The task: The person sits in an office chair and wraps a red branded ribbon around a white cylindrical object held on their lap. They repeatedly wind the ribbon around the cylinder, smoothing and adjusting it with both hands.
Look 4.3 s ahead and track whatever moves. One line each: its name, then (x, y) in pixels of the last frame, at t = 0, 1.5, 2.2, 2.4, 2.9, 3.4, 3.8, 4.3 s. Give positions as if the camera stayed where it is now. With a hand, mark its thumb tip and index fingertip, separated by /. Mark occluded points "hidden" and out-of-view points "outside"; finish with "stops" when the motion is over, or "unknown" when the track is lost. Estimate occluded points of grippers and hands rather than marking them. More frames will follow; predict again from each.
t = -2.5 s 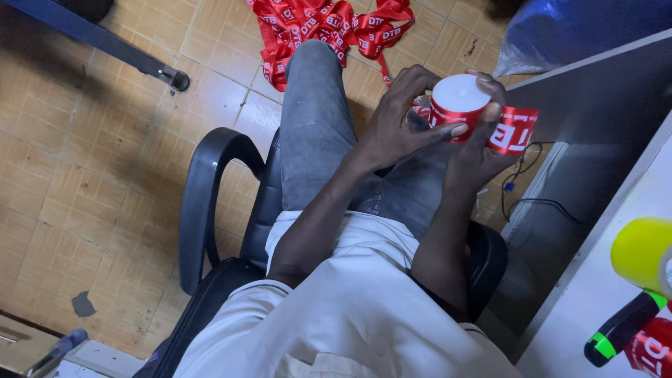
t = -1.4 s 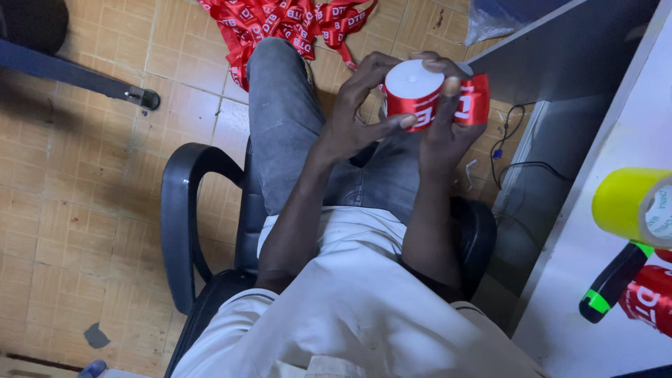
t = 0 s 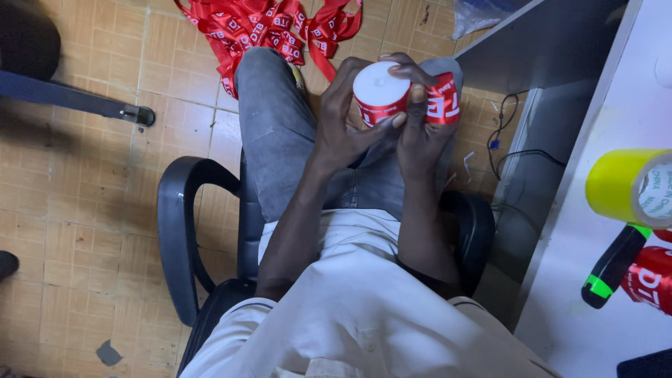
white cylindrical spool wound with red ribbon: (381, 92) (381, 108) (386, 101) (399, 88) (402, 86) (390, 91) (381, 103) (374, 109)
red DTB branded ribbon: (441, 100) (442, 98) (451, 94) (458, 102) (462, 107) (448, 105) (444, 96) (437, 96)
left hand: (406, 116)/(386, 76) (393, 137)/(390, 70) (395, 137)/(397, 80) (414, 121)/(398, 67) (408, 116)/(397, 69) (396, 111)/(394, 78) (391, 131)/(393, 85) (386, 139)/(382, 83)
right hand: (423, 89)/(402, 79) (418, 93)/(396, 78) (416, 94)/(397, 82) (434, 83)/(419, 74) (438, 86)/(431, 72) (423, 85)/(411, 70) (409, 88)/(390, 81) (411, 92)/(380, 86)

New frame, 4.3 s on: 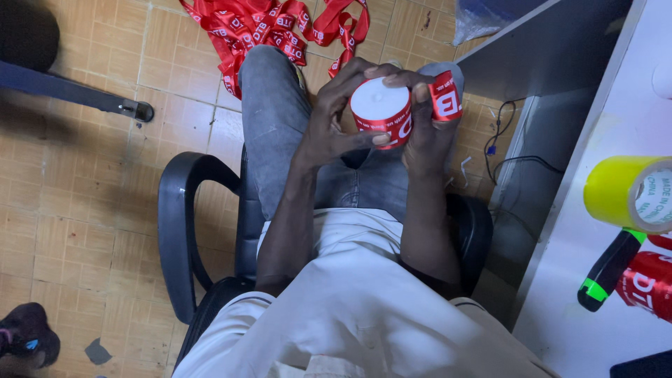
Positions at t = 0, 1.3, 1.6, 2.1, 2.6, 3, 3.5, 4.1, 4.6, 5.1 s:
white cylindrical spool wound with red ribbon: (381, 108) (389, 97) (383, 111) (386, 107) (411, 92) (395, 103) (384, 113) (391, 109) (382, 104) (389, 99)
red DTB branded ribbon: (444, 97) (448, 108) (448, 103) (450, 114) (471, 113) (460, 111) (447, 105) (450, 100) (445, 104) (451, 107)
left hand: (392, 137)/(390, 83) (400, 120)/(397, 83) (394, 140)/(397, 89) (406, 127)/(396, 82) (403, 115)/(395, 87) (416, 135)/(401, 85) (400, 133)/(391, 93) (397, 135)/(396, 82) (393, 125)/(387, 88) (401, 119)/(396, 78)
right hand: (419, 91)/(388, 85) (428, 90)/(407, 79) (410, 92)/(399, 79) (422, 96)/(401, 84) (446, 85)/(442, 74) (434, 97)/(415, 89) (421, 96)/(403, 92) (429, 88)/(401, 85) (416, 95)/(398, 85) (420, 91)/(408, 80)

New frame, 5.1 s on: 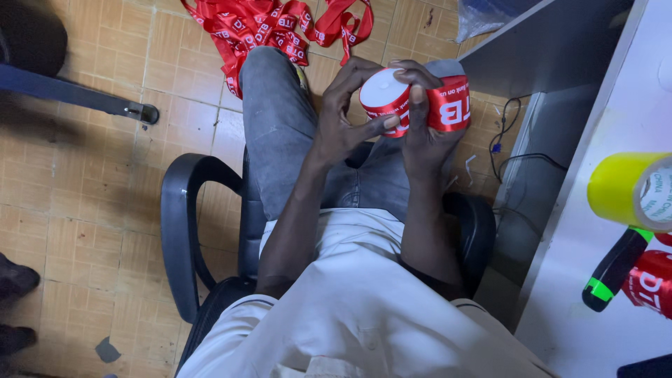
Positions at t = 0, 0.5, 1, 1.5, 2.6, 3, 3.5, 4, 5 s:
white cylindrical spool wound with red ribbon: (385, 98) (392, 96) (376, 106) (380, 91) (390, 100) (382, 115) (386, 99) (371, 101) (380, 100)
red DTB branded ribbon: (448, 105) (453, 114) (442, 113) (441, 120) (453, 107) (446, 101) (449, 109) (436, 116) (444, 128)
left hand: (398, 118)/(393, 77) (414, 113)/(398, 70) (389, 122)/(389, 79) (388, 115)/(379, 67) (396, 127)/(398, 78) (378, 137)/(390, 83) (395, 121)/(387, 83) (391, 115)/(381, 82) (399, 128)/(387, 81)
right hand: (415, 90)/(404, 78) (430, 95)/(413, 82) (414, 96)/(395, 87) (412, 98)/(397, 80) (420, 90)/(402, 85) (408, 95)/(389, 87) (418, 86)/(397, 84) (400, 105)/(387, 84) (414, 102)/(402, 79)

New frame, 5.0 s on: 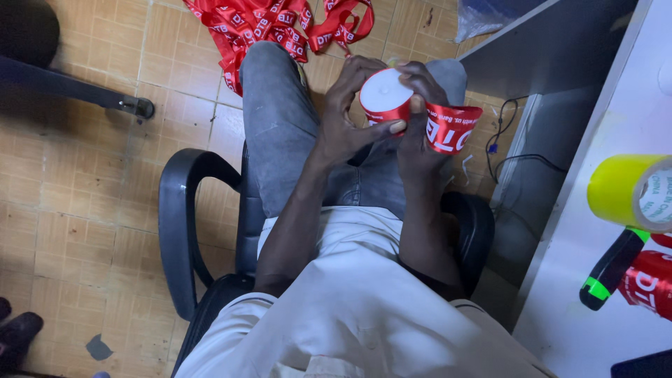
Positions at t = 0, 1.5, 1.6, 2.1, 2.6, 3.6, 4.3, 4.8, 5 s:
white cylindrical spool wound with red ribbon: (386, 98) (391, 100) (382, 101) (397, 99) (379, 106) (394, 101) (386, 107) (386, 104) (386, 119)
red DTB branded ribbon: (450, 127) (454, 111) (446, 117) (460, 116) (442, 117) (457, 108) (450, 116) (447, 115) (445, 104)
left hand: (405, 127)/(393, 80) (398, 123)/(402, 84) (406, 122)/(394, 80) (402, 126)/(392, 93) (406, 122)/(389, 92) (395, 121)/(400, 86) (400, 129)/(394, 91) (402, 126)/(393, 89) (392, 150)/(393, 84)
right hand: (422, 100)/(409, 78) (428, 88)/(409, 84) (413, 95)/(400, 85) (435, 88)/(424, 81) (409, 102)/(390, 91) (428, 87)/(409, 81) (419, 97)/(403, 87) (417, 102)/(403, 91) (413, 97)/(390, 93)

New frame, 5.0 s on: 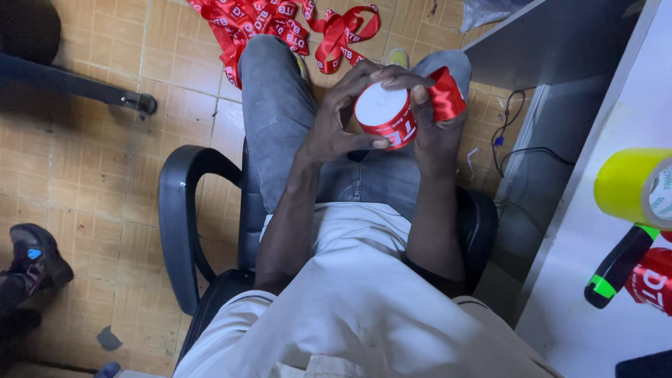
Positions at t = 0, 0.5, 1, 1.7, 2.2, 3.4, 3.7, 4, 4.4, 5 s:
white cylindrical spool wound with red ribbon: (384, 112) (385, 118) (385, 116) (388, 101) (378, 95) (383, 96) (387, 102) (379, 101) (381, 94) (379, 109)
red DTB branded ribbon: (445, 96) (445, 92) (449, 95) (451, 97) (434, 105) (446, 106) (449, 97) (438, 104) (437, 101) (440, 97)
left hand: (391, 144)/(392, 76) (389, 148)/(395, 89) (384, 145)/(394, 92) (390, 130)/(398, 83) (396, 109)/(389, 73) (393, 119)/(388, 80) (376, 139)/(392, 74) (389, 124)/(386, 82) (392, 117)/(387, 82) (385, 128)/(388, 87)
right hand: (412, 89)/(388, 86) (413, 91)/(386, 90) (415, 91)/(390, 89) (414, 84)/(395, 85) (403, 90)/(391, 79) (413, 89)/(403, 74) (416, 92)/(395, 85) (410, 91)/(394, 82) (409, 88)/(397, 73) (406, 89)/(389, 82)

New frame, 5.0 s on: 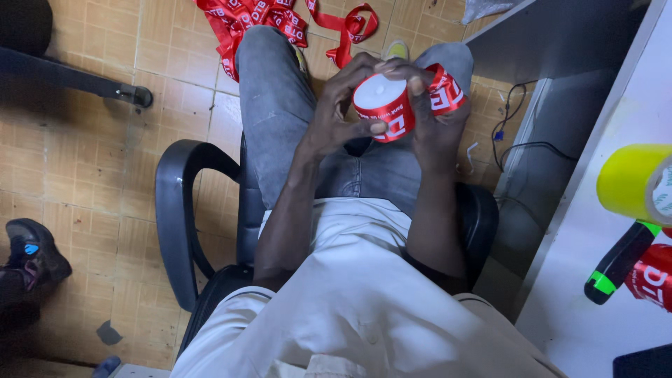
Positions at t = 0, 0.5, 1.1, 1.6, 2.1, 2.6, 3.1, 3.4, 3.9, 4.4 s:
white cylindrical spool wound with red ribbon: (382, 103) (392, 89) (384, 102) (390, 101) (385, 105) (387, 102) (390, 89) (392, 92) (397, 87) (401, 84)
red DTB branded ribbon: (445, 90) (447, 106) (447, 89) (452, 86) (447, 90) (452, 91) (452, 94) (452, 100) (453, 105) (455, 110)
left hand: (388, 123)/(392, 80) (413, 109)/(400, 67) (393, 124)/(398, 75) (390, 122)/(395, 79) (388, 125)/(391, 79) (388, 122)/(393, 82) (399, 108)/(394, 77) (403, 115)/(397, 77) (405, 95)/(400, 78) (413, 104)/(397, 66)
right hand: (411, 82)/(393, 74) (419, 93)/(467, 90) (417, 84)/(397, 76) (425, 80)/(402, 72) (416, 82)/(397, 72) (421, 82)/(401, 74) (423, 81)/(408, 68) (425, 91)/(429, 76) (425, 88)/(422, 75) (427, 86)/(427, 65)

